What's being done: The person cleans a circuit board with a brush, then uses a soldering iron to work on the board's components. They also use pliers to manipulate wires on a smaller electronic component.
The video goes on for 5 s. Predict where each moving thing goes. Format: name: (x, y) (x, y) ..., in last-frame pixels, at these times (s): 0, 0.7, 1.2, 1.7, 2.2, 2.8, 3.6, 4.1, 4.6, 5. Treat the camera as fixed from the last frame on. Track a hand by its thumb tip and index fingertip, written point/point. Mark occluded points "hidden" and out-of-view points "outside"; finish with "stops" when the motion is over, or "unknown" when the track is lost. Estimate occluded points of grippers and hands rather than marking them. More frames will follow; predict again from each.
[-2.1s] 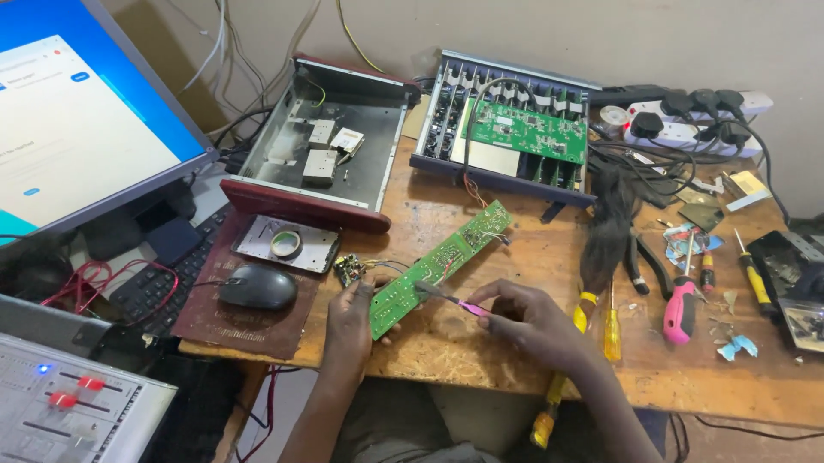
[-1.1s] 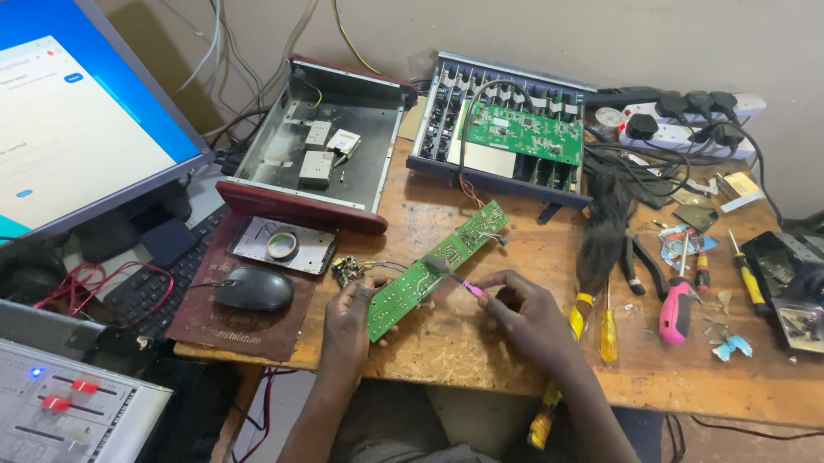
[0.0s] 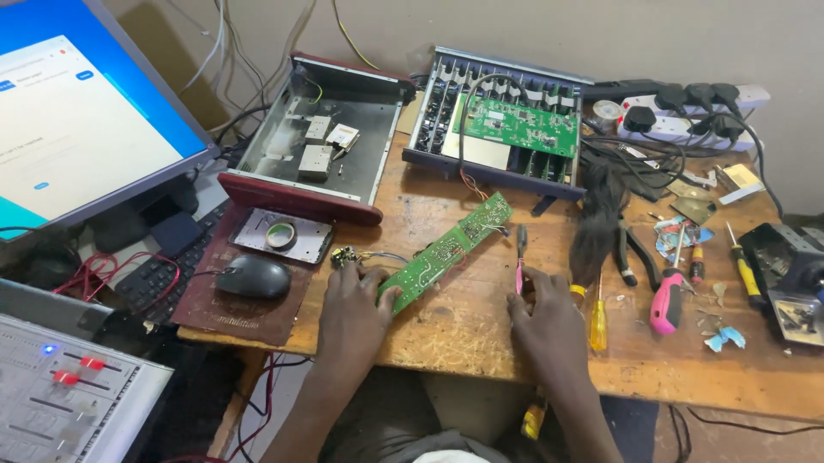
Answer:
long green circuit board: (445, 251) (453, 243) (443, 241) (500, 248) stops
pink and black toothbrush: (520, 277) (509, 283) (504, 289) stops
blue soldering iron: hidden hidden outside outside outside outside (569, 316) (559, 314) (566, 314) (566, 314)
left hand: (395, 292)/(382, 272) (467, 260)/(453, 248) (428, 253)/(428, 250) (487, 256)/(487, 260) (493, 257)/(490, 258) (489, 259)/(488, 261) (484, 261)/(481, 265) stops
right hand: (511, 294)/(523, 272) (499, 299)/(511, 272) (648, 303)/(662, 288) outside outside outside (576, 332)/(574, 324) (567, 331)/(566, 323) (576, 330)/(574, 322) (576, 330)/(574, 322)

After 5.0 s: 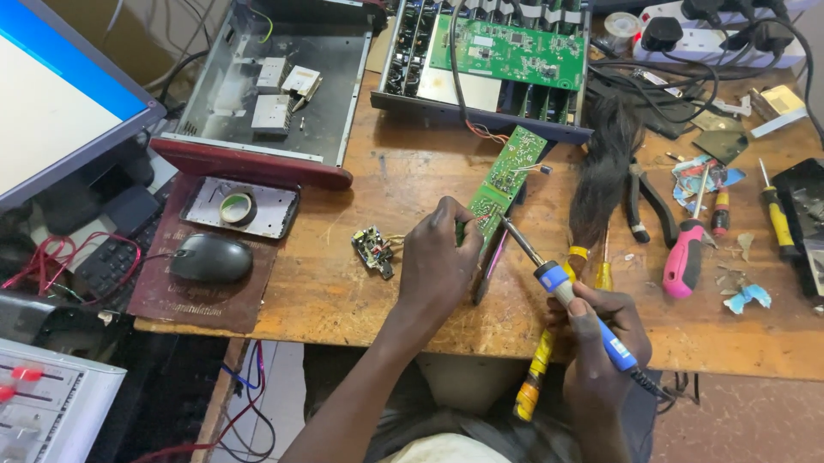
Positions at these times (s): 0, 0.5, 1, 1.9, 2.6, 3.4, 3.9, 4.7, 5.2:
long green circuit board: (485, 212) (486, 212) (486, 212) (487, 213) (487, 215) (486, 214) (486, 214) (475, 225) (467, 217)
left hand: (468, 228)/(468, 230) (469, 227)/(467, 230) (474, 226)/(469, 231) (478, 225)/(470, 227) (474, 226)/(471, 226) (472, 224)/(467, 225) (477, 222)/(468, 225) (458, 309)/(433, 263) (463, 271)/(439, 254)

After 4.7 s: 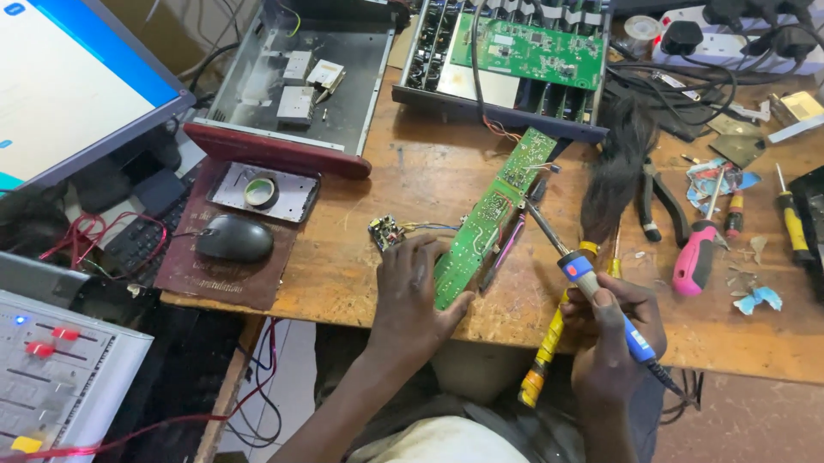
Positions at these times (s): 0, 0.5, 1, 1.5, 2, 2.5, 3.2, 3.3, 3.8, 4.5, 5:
long green circuit board: (491, 216) (483, 207) stops
blue soldering iron: (588, 284) (575, 292) (554, 308) (553, 311) (548, 316) (547, 316) (546, 315) (544, 317) (550, 317) (547, 318) (542, 318)
left hand: (470, 297)/(449, 251) (478, 260)/(455, 242) (469, 256)/(455, 244) (458, 256)/(451, 253) (456, 254)/(450, 251) stops
right hand: (602, 294)/(600, 280) (592, 302)/(588, 288) (566, 314)/(565, 307) (565, 315)/(565, 310) (555, 323)/(556, 318) (555, 323)/(556, 319) (551, 324)/(553, 322) (550, 324)/(552, 324) (555, 325)/(559, 321) (552, 324)/(554, 322) (548, 325)/(552, 324)

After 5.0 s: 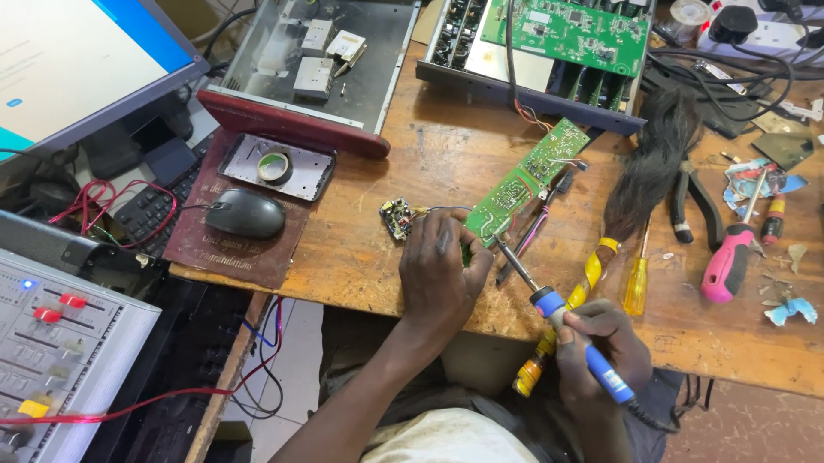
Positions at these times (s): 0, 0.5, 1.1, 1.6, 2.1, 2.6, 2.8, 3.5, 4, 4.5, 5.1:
long green circuit board: (510, 197) (507, 197) (512, 197) (481, 205) (481, 205) (481, 205) (481, 205) (481, 205) (481, 205) (481, 205) (454, 215)
blue soldering iron: (560, 318) (556, 331) (608, 329) (611, 329) (609, 323) outside outside outside stops
small circuit module with wires: (398, 217) (398, 217) (398, 217) (387, 212) (375, 206) (366, 204) (366, 207) (362, 225) (366, 226) (361, 216) (357, 202)
left hand: (469, 246)/(464, 246) (467, 244)/(463, 244) (494, 284)/(486, 260) (435, 223)/(434, 220) (401, 195)/(400, 197) (390, 207)/(389, 194) (388, 208)/(390, 183) (392, 229)/(377, 188) (397, 229)/(382, 189) (373, 224)/(383, 209) (378, 192)/(395, 176)
right hand: (566, 326)/(570, 325) (566, 336)/(571, 336) (622, 339)/(619, 332) (628, 334)/(624, 322) (625, 329)/(620, 319) outside outside outside outside (539, 238)/(548, 219) (470, 228)/(488, 185)

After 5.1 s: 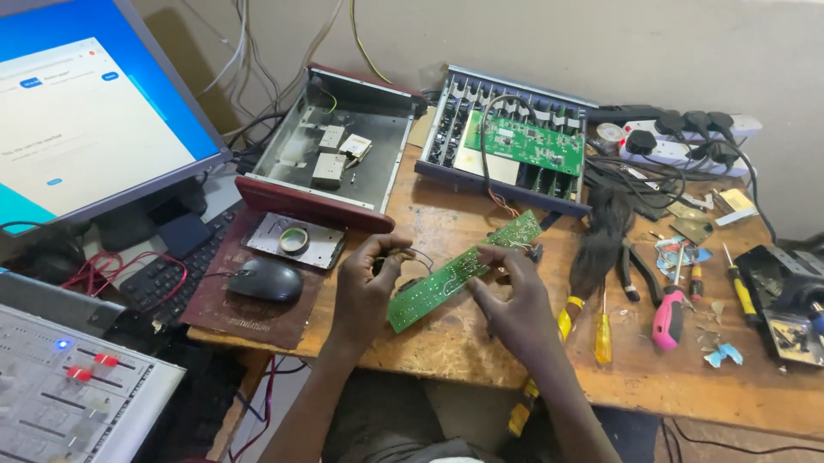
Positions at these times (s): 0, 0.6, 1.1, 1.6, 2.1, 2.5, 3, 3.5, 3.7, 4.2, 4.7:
long green circuit board: (461, 271) (472, 293) (479, 256) (479, 256) (473, 268) (476, 257) (524, 133) (530, 161) (521, 160) stops
pink and black toothbrush: (534, 253) (534, 253) (534, 253) (534, 253) (534, 253) (534, 253) (534, 253) (534, 253) (534, 253) (534, 253) (507, 270)
small circuit module with wires: (381, 264) (371, 227) (437, 256) (506, 258) (572, 253) (608, 275) (592, 277) (574, 296) (565, 286) (447, 274) (453, 263)
left hand: (398, 256)/(411, 243) (370, 222)/(376, 205) (419, 233)/(429, 216) (484, 279)/(468, 251) (464, 313)/(437, 272) (455, 310)/(439, 275) (460, 159)/(477, 123) (468, 150)/(502, 114) (529, 227)/(524, 187) (437, 269)/(442, 263) (440, 249)/(454, 244)
right hand: (469, 284)/(481, 251) (483, 300)/(464, 273) (440, 276)/(437, 235) (529, 256)/(501, 240) (596, 260)/(570, 229) (630, 266)/(619, 246) (614, 263)/(596, 244) (582, 284)/(581, 265) (561, 284)/(570, 271) (493, 278)/(497, 257) (518, 296)/(509, 275)

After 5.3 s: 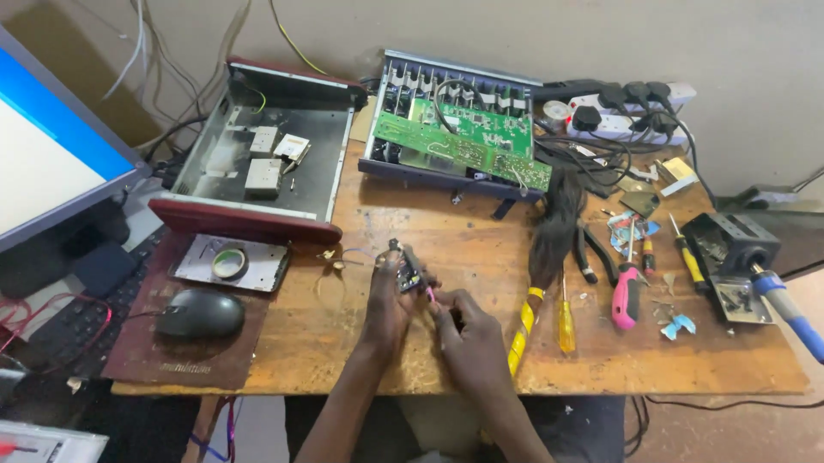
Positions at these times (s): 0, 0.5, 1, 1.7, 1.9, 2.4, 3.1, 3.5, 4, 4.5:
pink and black toothbrush: (430, 296) (439, 285) (423, 303) (416, 291) (412, 298) (408, 301) (422, 281) (412, 292) (416, 288) (407, 293)
small circuit module with wires: (407, 270) (414, 261) (393, 253) (385, 254) (376, 257) (371, 255) (389, 253) (378, 253) (378, 251) (370, 255)
left hand: (394, 256)/(411, 253) (419, 259)/(428, 257) (400, 254)/(414, 255) (388, 253)/(405, 251) (372, 252)/(384, 249) (362, 250)/(375, 247) (407, 261)/(404, 243) (391, 256)/(391, 248) (392, 265)/(373, 236) (394, 258)/(379, 239)
right hand: (434, 308)/(430, 308) (442, 294)/(435, 293) (425, 314)/(421, 313) (419, 302)/(422, 302) (416, 311)/(415, 306) (414, 311)/(416, 308) (424, 286)/(422, 286) (413, 301)/(414, 304) (418, 295)/(417, 298) (410, 301)/(407, 303)

